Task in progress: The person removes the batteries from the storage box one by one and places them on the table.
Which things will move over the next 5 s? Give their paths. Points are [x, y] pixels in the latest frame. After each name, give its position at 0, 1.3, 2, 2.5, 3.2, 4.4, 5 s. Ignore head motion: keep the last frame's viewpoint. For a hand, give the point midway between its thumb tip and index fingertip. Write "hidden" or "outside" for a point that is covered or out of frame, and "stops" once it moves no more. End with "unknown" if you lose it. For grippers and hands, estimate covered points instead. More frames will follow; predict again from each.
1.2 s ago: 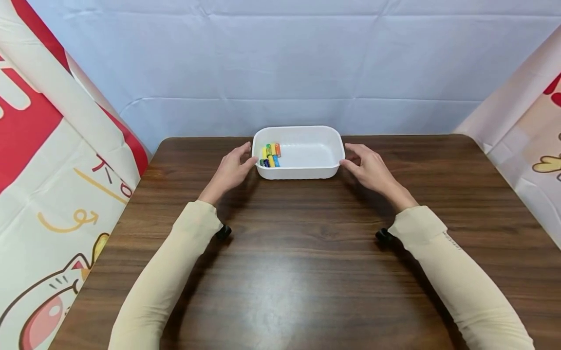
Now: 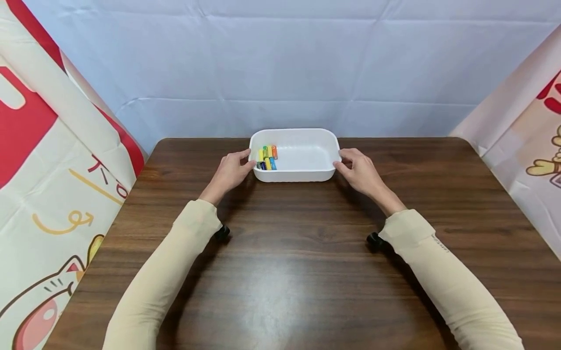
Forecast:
white plastic storage box: [295, 156] [284, 173] [276, 186] [271, 198] [268, 212] stops
orange battery: [274, 152] [264, 168] [256, 180] [252, 191] [247, 204] stops
light blue battery: [273, 163] [262, 183] [254, 196] [249, 209] [244, 222] [243, 227] [243, 227]
yellow battery: [270, 151] [258, 167] [251, 180] [247, 191] [241, 203] stops
light green battery: [266, 152] [254, 167] [246, 180] [241, 191] [236, 203] stops
left hand: [260, 155] [247, 174] [237, 189] [229, 203] [222, 219] stops
right hand: [342, 159] [334, 177] [328, 192] [326, 207] [323, 223] [285, 202] [259, 200]

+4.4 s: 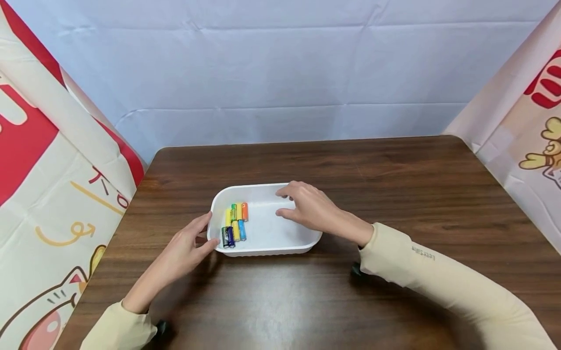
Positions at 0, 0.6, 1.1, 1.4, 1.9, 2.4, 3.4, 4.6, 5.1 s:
orange battery: [245, 211] [245, 211] [245, 211] [245, 211] [245, 211] [247, 211] [335, 193] [334, 205] [334, 207]
right hand: [283, 204] [257, 204] [252, 208] [251, 214] [250, 215] [254, 218] [341, 196] [341, 207] [337, 196]

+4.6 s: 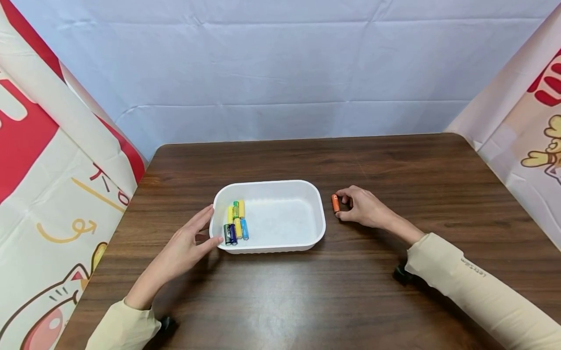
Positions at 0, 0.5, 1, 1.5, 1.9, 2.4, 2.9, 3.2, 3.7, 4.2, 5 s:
light blue battery: [245, 228] [245, 228] [245, 228] [245, 228] [244, 229] [244, 230] [250, 228] [254, 221] [293, 179] [349, 169] [347, 201]
right hand: [343, 205] [339, 194] [275, 204] [252, 227] [251, 230] [250, 231] [258, 236] [262, 227] [301, 187] [352, 176] [353, 204]

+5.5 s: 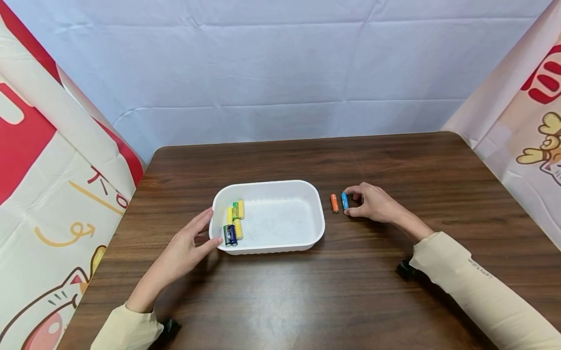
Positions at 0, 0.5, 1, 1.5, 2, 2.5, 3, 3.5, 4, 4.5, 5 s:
yellow battery: [241, 209] [241, 209] [241, 209] [241, 209] [241, 209] [240, 210] [240, 211] [240, 211] [258, 191] [321, 166] [358, 187]
right hand: [351, 203] [351, 201] [332, 181] [266, 188] [249, 205] [246, 211] [245, 214] [247, 215] [266, 195] [327, 173] [364, 189]

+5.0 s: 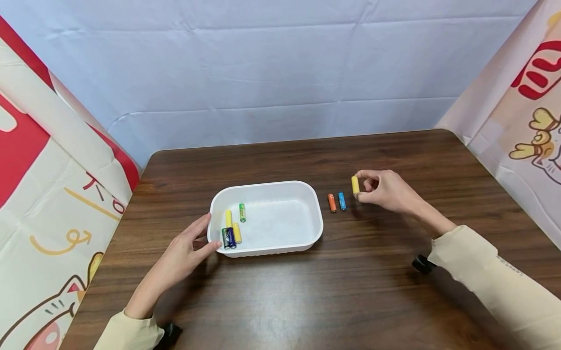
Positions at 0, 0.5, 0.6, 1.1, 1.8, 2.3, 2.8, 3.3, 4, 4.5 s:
yellow battery: [355, 186] [355, 199] stops
right hand: [361, 188] [361, 200] [360, 200] [360, 201] [360, 200] [350, 183] [277, 187] [252, 209] [248, 214] [247, 215]

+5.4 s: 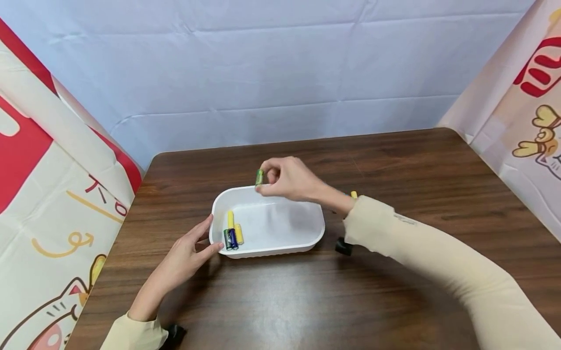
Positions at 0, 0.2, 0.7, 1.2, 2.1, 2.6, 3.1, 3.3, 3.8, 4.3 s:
light green battery: [259, 178] [290, 159] [363, 157] [370, 186] [367, 197] stops
right hand: [266, 186] [296, 169] [367, 165] [375, 189] [373, 199] [372, 198] [372, 198] [373, 193] [328, 185] [261, 213]

